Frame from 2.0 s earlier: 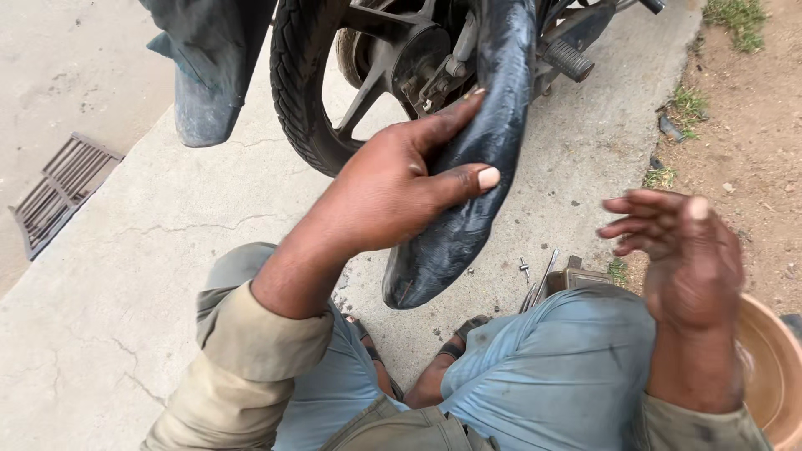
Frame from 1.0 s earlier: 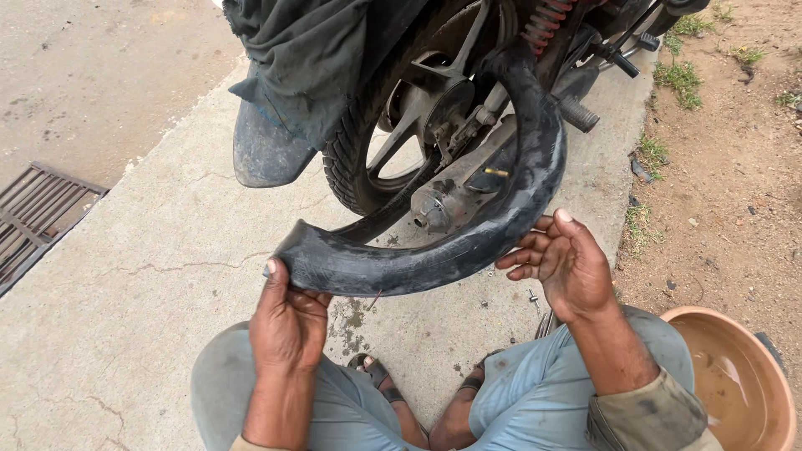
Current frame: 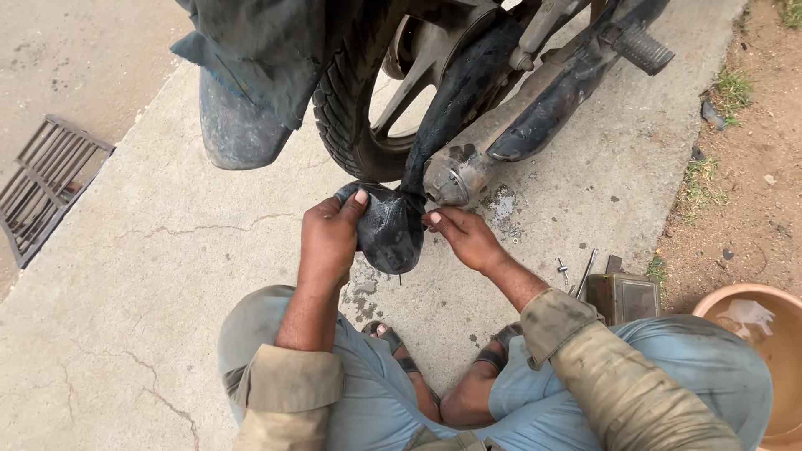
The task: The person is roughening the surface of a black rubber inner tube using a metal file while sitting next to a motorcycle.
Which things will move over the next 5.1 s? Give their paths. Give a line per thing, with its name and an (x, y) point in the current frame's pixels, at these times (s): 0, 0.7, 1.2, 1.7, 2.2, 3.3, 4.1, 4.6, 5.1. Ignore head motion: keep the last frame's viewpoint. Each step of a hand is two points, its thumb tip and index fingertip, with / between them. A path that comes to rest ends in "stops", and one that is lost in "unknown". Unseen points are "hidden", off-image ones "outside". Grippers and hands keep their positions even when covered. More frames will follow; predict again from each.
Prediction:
black rubber inner tube: (391, 228) (414, 224) (449, 228) (463, 191) (442, 174) (429, 187) (412, 186) (444, 194) (477, 187)
tiny thin stick: (400, 278) hidden hidden hidden hidden (546, 190) hidden hidden hidden
left hand: (363, 195)/(372, 204) (347, 172)/(362, 181) (410, 189)/(421, 198) (440, 154)/(448, 173) (419, 160)/(436, 172) (391, 173)/(414, 182) (427, 186)/(445, 200) (405, 180)/(431, 187) (443, 167)/(463, 176)
right hand: (435, 217)/(425, 218) (468, 236)/(464, 244) (480, 233)/(479, 238) (480, 219)/(481, 217) (453, 185)/(456, 174) (534, 192)/(551, 205) (458, 124)/(461, 102) (619, 184)/(627, 182) (674, 260)/(642, 259)

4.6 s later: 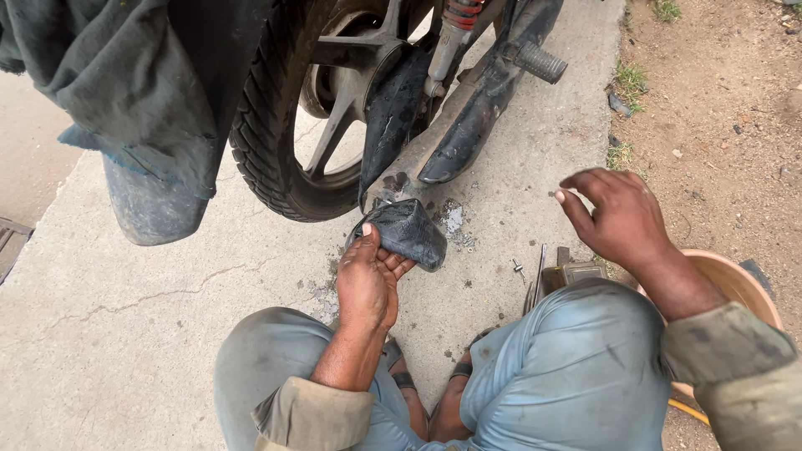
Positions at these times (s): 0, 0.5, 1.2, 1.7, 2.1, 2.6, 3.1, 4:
black rubber inner tube: (406, 232) (436, 220) (394, 229) (401, 229) (416, 226) (422, 225) (420, 241) (412, 246)
long flat metal file: hidden (587, 329) (587, 329) (587, 329) (587, 329) hidden hidden (579, 314)
grimy translucent lidded box: (574, 276) (574, 276) (574, 276) (592, 297) (548, 231) stops
left hand: (367, 226)/(393, 227) (400, 208)/(421, 212) (360, 217)/(362, 210) (367, 210)/(369, 208) (380, 210)/(384, 204) (374, 218)/(401, 217) (379, 233)/(407, 234) (418, 248)/(419, 273)
right hand: (563, 196)/(569, 192) (624, 253)/(597, 256) (545, 352)/(546, 352) (582, 330)/(604, 338) (564, 294)/(579, 286) (543, 321)/(556, 322) (550, 310)/(566, 312) (583, 354)/(600, 372)

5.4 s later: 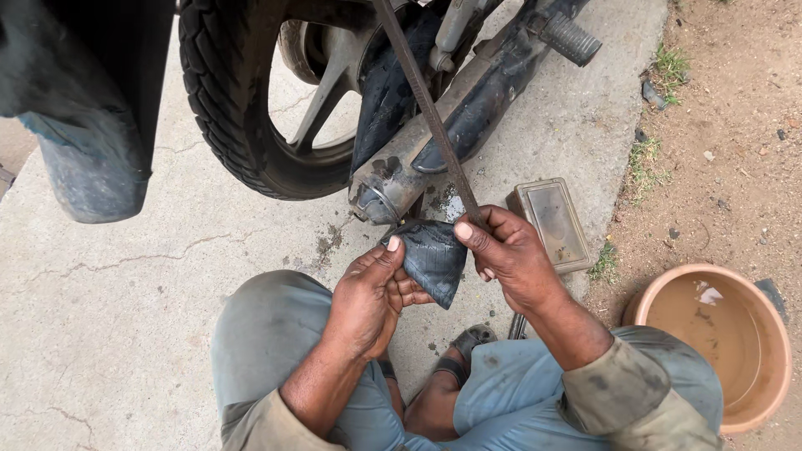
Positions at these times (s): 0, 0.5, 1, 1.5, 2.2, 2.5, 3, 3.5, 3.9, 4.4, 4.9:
black rubber inner tube: (431, 257) (437, 242) (431, 245) (431, 246) (370, 259) (371, 260) (370, 262) (383, 265) (378, 267) (371, 265) (384, 265)
long flat metal file: (430, 115) (486, 94) (477, 95) (483, 90) (387, 245) (390, 278) (438, 340) (392, 279) (333, 199) (319, 200) (348, 222)
left hand: (391, 241)/(419, 254) (410, 237)/(428, 240) (401, 231)/(425, 237) (400, 235)/(423, 244) (385, 311)/(348, 253) (387, 304)/(368, 271) (380, 306)/(366, 280) (398, 304)/(386, 284) (402, 305)/(394, 287) (395, 303)/(388, 287) (404, 305)/(399, 283)
right hand: (464, 227)/(462, 225) (467, 224)/(474, 217) (466, 230)/(477, 221) (466, 234)/(476, 225) (508, 340)/(493, 330) (493, 347)/(481, 318) (538, 412)/(528, 368) (499, 357)/(492, 312) (439, 303)/(438, 259) (435, 304)/(433, 259) (441, 318)/(441, 274)

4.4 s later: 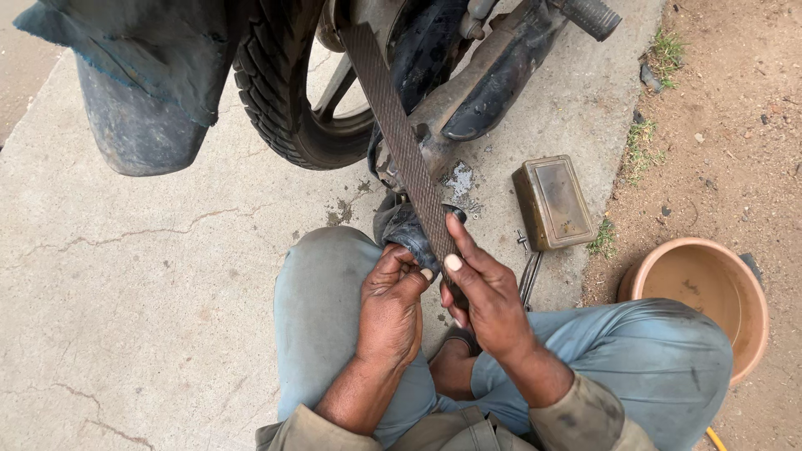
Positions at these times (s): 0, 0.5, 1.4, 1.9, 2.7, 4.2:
black rubber inner tube: (409, 233) (420, 234) (420, 223) (407, 215) (412, 223) (412, 221)
long flat metal file: (402, 148) (419, 172) (483, 312) (480, 304) (414, 137) (460, 264)
left hand: (429, 272)/(427, 255) (437, 275)/(436, 252) (436, 268)/(435, 242) (422, 250)/(418, 218) (433, 255)/(435, 240) (438, 255)/(439, 235)
right hand: (463, 277)/(460, 234) (467, 291)/(465, 251) (527, 385)/(516, 344) (533, 386)/(519, 344) (453, 251)/(455, 214) (490, 355)/(487, 314)

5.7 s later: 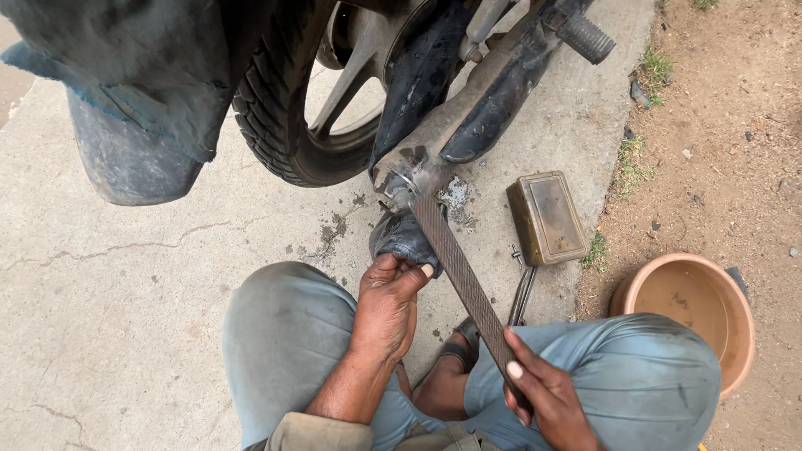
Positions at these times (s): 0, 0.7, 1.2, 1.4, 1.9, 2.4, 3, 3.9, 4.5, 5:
long flat metal file: (465, 286) (452, 278) (468, 311) (431, 173) (429, 226) (446, 258) (433, 221) (468, 302) (470, 311) (472, 288)
left hand: (429, 272)/(424, 247) (434, 269)/(431, 248) (434, 270)/(429, 254) (435, 278)/(439, 254) (428, 272)/(430, 255) (435, 277)/(439, 252) (433, 277)/(435, 261) (430, 273)/(427, 263) (437, 270)/(437, 251) (430, 271)/(427, 264)
right hand: (514, 370)/(504, 331) (489, 371)/(483, 330) (504, 388)/(497, 348) (462, 274)/(461, 238) (461, 314)/(457, 277) (481, 347)/(477, 310) (466, 322)/(463, 284) (511, 389)/(500, 349) (501, 395)/(496, 352) (510, 379)/(504, 339)

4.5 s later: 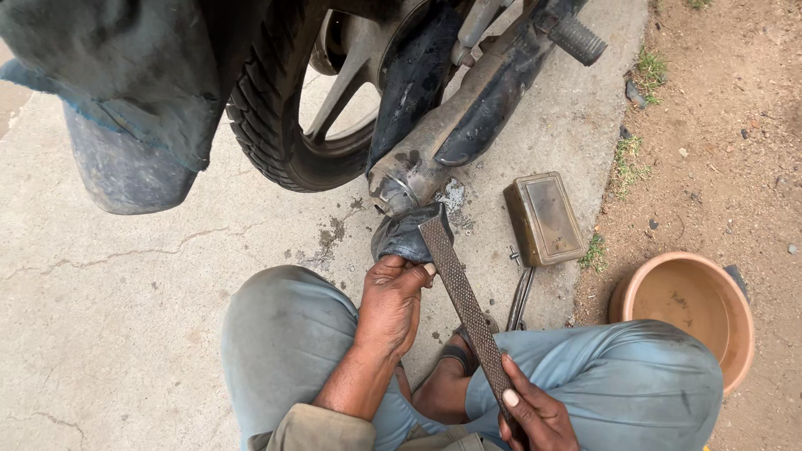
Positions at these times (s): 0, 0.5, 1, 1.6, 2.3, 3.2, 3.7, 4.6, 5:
black rubber inner tube: (403, 237) (400, 239) (411, 238) (397, 244) (404, 243) (397, 243) (404, 243) (416, 238) (377, 222)
long flat metal file: (466, 307) (467, 284) (453, 242) (452, 268) (462, 299) (466, 297) (437, 207) (441, 223) (446, 285)
left hand: (431, 268)/(430, 248) (424, 269)/(421, 261) (426, 272)/(424, 259) (419, 273)/(417, 257) (433, 272)/(429, 260) (423, 275)/(416, 255) (421, 271)/(417, 257) (440, 271)/(440, 257) (390, 249)/(382, 249)
right hand: (500, 388)/(494, 347) (508, 372)/(500, 333) (493, 328)/(488, 291) (499, 349)/(491, 313) (493, 382)/(488, 340) (516, 379)/(505, 340) (476, 304)/(472, 266) (473, 320)/(470, 282) (498, 360)/(484, 324)

